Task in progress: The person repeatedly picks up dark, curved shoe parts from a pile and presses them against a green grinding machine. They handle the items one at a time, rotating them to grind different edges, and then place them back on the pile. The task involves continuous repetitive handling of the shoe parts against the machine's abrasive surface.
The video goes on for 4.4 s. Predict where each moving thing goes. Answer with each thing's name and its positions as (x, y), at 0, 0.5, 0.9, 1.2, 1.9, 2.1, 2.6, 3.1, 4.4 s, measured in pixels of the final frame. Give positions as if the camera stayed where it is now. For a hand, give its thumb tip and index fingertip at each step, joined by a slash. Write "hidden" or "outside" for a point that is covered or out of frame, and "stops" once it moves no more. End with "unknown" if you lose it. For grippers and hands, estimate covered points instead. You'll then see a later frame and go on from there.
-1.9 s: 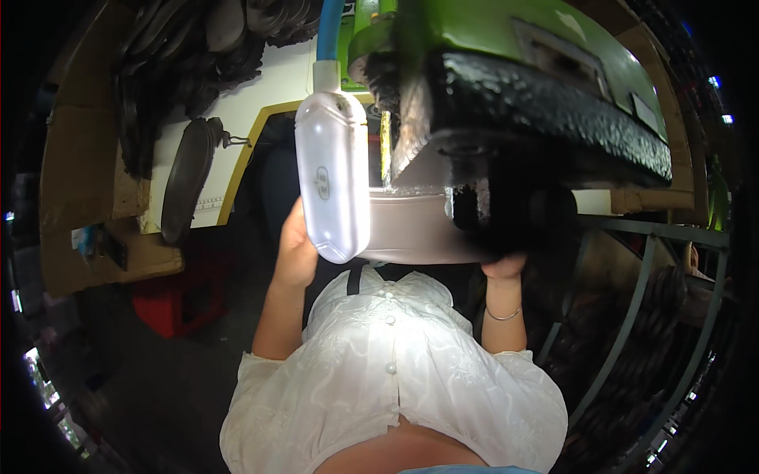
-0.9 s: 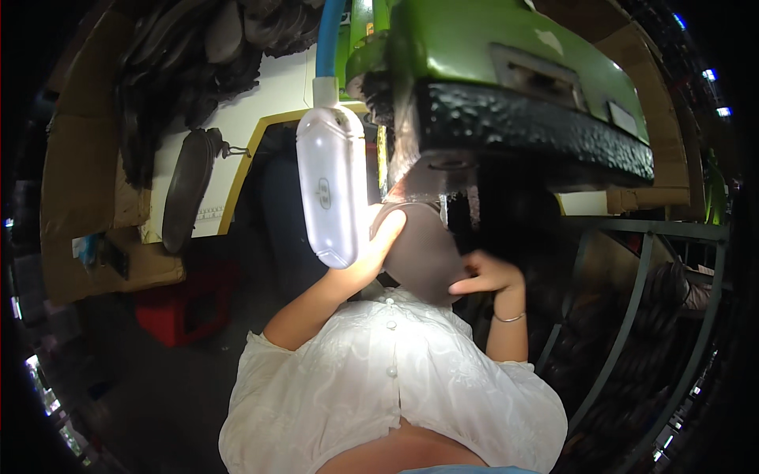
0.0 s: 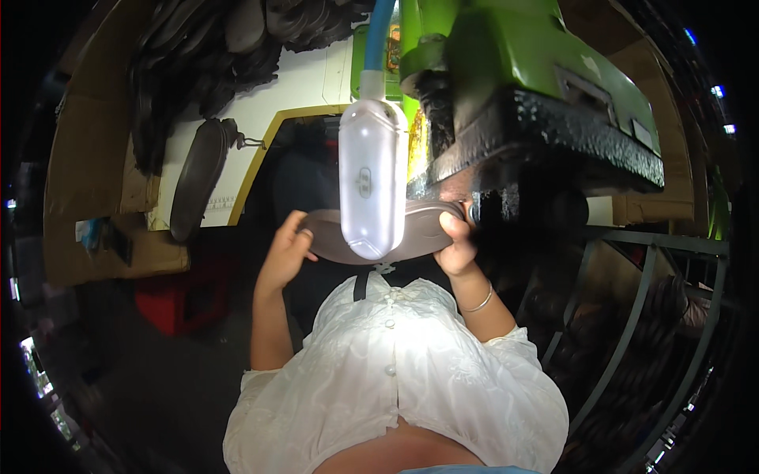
dark brown shoe sole: (382, 232) (451, 215) (431, 228) (386, 224) (606, 120) hidden hidden hidden hidden
dark brown shoe sole: (199, 178) (199, 178) (199, 178) (199, 178) (199, 178) (199, 178) (199, 178) (405, 255) (408, 229)
left hand: (309, 232)/(317, 224) (423, 234)/(416, 208) (390, 214)/(382, 199) (332, 194)/(322, 177) (359, 243)/(354, 230) (345, 212)/(338, 193) (200, 215)/(187, 217) (384, 268)/(385, 262) (311, 210)/(317, 199)
right hand: (442, 220)/(429, 196) (486, 213)/(492, 187) (525, 212)/(512, 201) (461, 220)/(454, 219) (615, 164)/(640, 147) (542, 89)/(548, 69) (435, 197)/(431, 202) (417, 265)/(412, 243) (475, 224)/(478, 200)

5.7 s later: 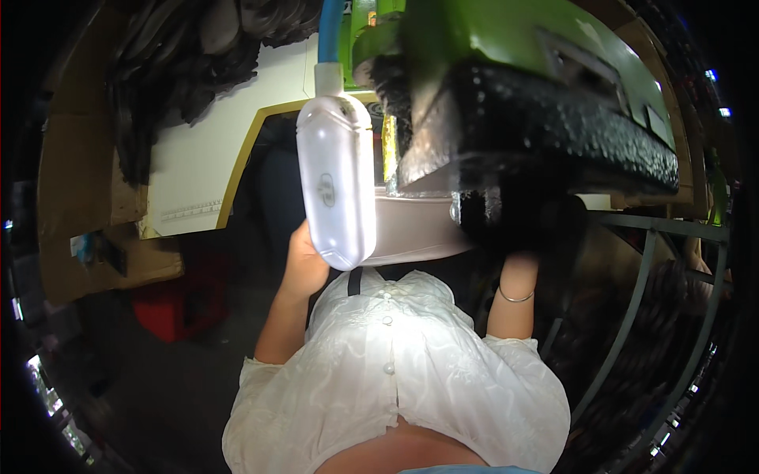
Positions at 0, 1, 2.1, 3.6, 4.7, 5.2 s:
dark brown shoe sole: (421, 228) (532, 173) (612, 175) stops
dark brown shoe sole: hidden hidden hidden (147, 180) (413, 236) (423, 241)
left hand: (344, 232)/(347, 211) (415, 264)/(413, 251) (157, 57)/(161, 14) (160, 203)/(146, 199) (395, 265)/(385, 227) (393, 219)/(401, 212)
right hand: (500, 209)/(498, 180) (586, 153)/(597, 135) (618, 205)/(631, 206) (517, 166)/(520, 156) (405, 270)/(399, 245) (432, 285)/(427, 263)

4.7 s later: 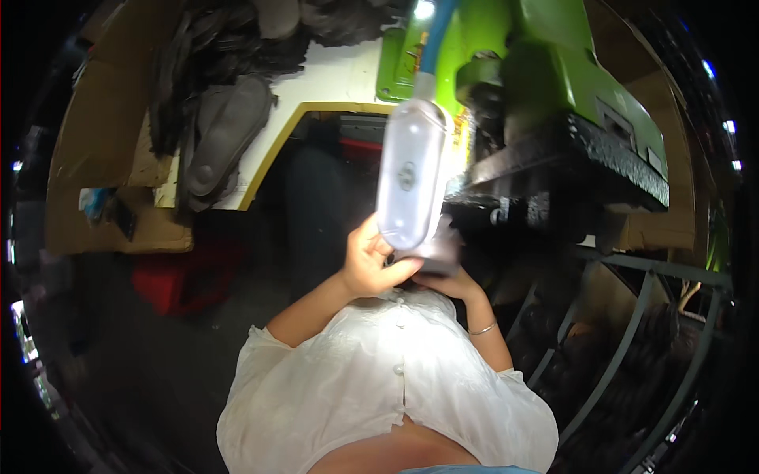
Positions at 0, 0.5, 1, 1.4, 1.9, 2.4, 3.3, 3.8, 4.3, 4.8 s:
dark brown shoe sole: (434, 246) (441, 253) (448, 237) (430, 241) (448, 252) (444, 235) (450, 258) (621, 136) hidden hidden
dark brown shoe sole: (231, 134) (231, 134) (231, 134) (231, 134) (231, 134) (231, 134) (231, 134) (231, 134) (252, 139) (441, 247)
left hand: (419, 266)/(417, 230) (423, 225)/(429, 221) (366, 215)/(368, 196) (360, 253)/(370, 238) (446, 221)/(441, 214) (392, 224)/(392, 202) (434, 299)/(440, 279) (243, 171)/(219, 156) (251, 186)/(225, 168) (412, 261)/(412, 213)
right hand: (417, 279)/(415, 256) (440, 298)/(438, 277) (515, 262)/(517, 225) (462, 233)/(472, 209) (450, 268)/(445, 247) (552, 210)/(541, 191) (441, 224)/(449, 199) (623, 153)/(636, 152) (534, 90)/(552, 75) (438, 274)/(440, 257)

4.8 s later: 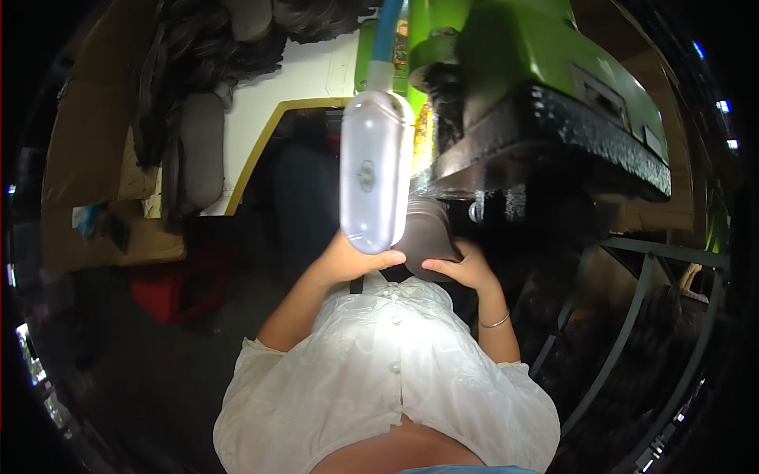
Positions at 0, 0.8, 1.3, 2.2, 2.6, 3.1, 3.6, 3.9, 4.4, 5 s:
dark brown shoe sole: (427, 239) (471, 234) (396, 226) (436, 246) (428, 231) (404, 237) (437, 233) (442, 249) (616, 162) (606, 127)
left hand: (398, 257)/(395, 208) (416, 232)/(417, 216) (311, 220)/(317, 205) (418, 223)/(418, 214) (371, 238)/(366, 203) (367, 270)/(366, 250) (370, 223)/(365, 204) (425, 208)/(405, 202) (365, 229)/(364, 223) (533, 107)/(518, 109)
right hand: (428, 267)/(429, 249) (526, 246)/(533, 210) (473, 228)/(481, 208) (446, 290)/(436, 269) (510, 215)/(511, 188) (415, 221)/(424, 190) (474, 256)/(469, 238) (427, 294)/(420, 271) (626, 221)/(625, 201) (626, 136)/(610, 130)

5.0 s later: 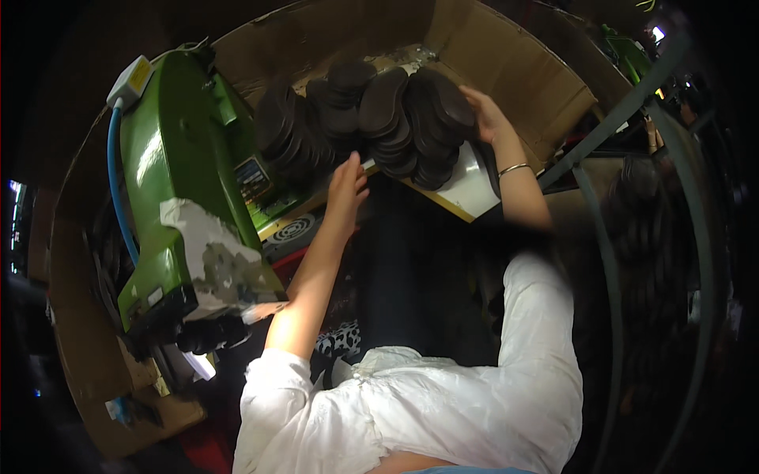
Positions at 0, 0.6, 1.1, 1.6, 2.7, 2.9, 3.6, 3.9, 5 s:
dark brown shoe sole: (155, 348) (155, 348) (155, 348) (155, 348) (155, 348) (155, 348) (198, 366) (306, 342) (277, 344)
small stack of dark soles: hidden (440, 103) (410, 170) (457, 171) (374, 298) (464, 185) hidden hidden hidden
left hand: (351, 157)/(355, 162) (384, 158)/(360, 150) (399, 193)/(397, 198) (403, 284)/(398, 295) (329, 314)/(340, 329) (290, 326)/(288, 319) (232, 365)/(215, 368) (307, 342)/(291, 326) (255, 357)/(255, 341)
right hand: (462, 89)/(451, 98) (447, 96)/(456, 87) (438, 235)/(430, 181) (449, 243)/(467, 197) (382, 317)/(369, 284) (460, 236)/(485, 202) (363, 303)/(364, 277) (348, 353)/(344, 343) (365, 319)/(342, 296)

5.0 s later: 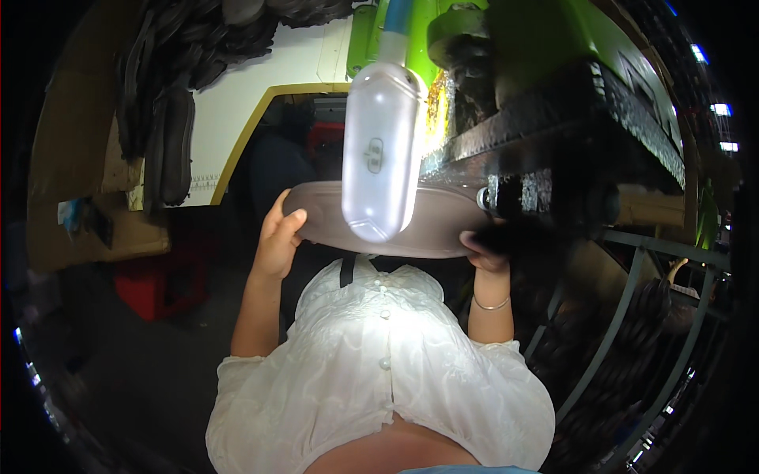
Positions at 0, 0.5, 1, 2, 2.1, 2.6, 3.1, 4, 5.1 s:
dark brown shoe sole: (397, 220) (418, 237) (462, 224) (422, 239) (417, 231) (430, 242) (470, 226) (576, 80) hidden
dark brown shoe sole: (177, 147) (177, 147) (177, 147) (177, 147) (177, 147) (177, 147) (177, 147) (177, 147) (414, 227)
left hand: (301, 212)/(308, 193) (408, 231)/(406, 200) (410, 208)/(410, 199) (397, 281)/(397, 272) (407, 267)/(407, 257) (441, 207)/(423, 177) (394, 204)/(379, 180) (220, 183)/(189, 178) (404, 227)/(395, 201)
right hand: (469, 244)/(465, 207) (405, 200)/(408, 179) (531, 224)/(526, 205) (422, 212)/(428, 139) (413, 208)/(423, 144) (425, 276)/(423, 266) (551, 213)/(543, 186) (583, 113)/(600, 115) (380, 265)/(377, 236)

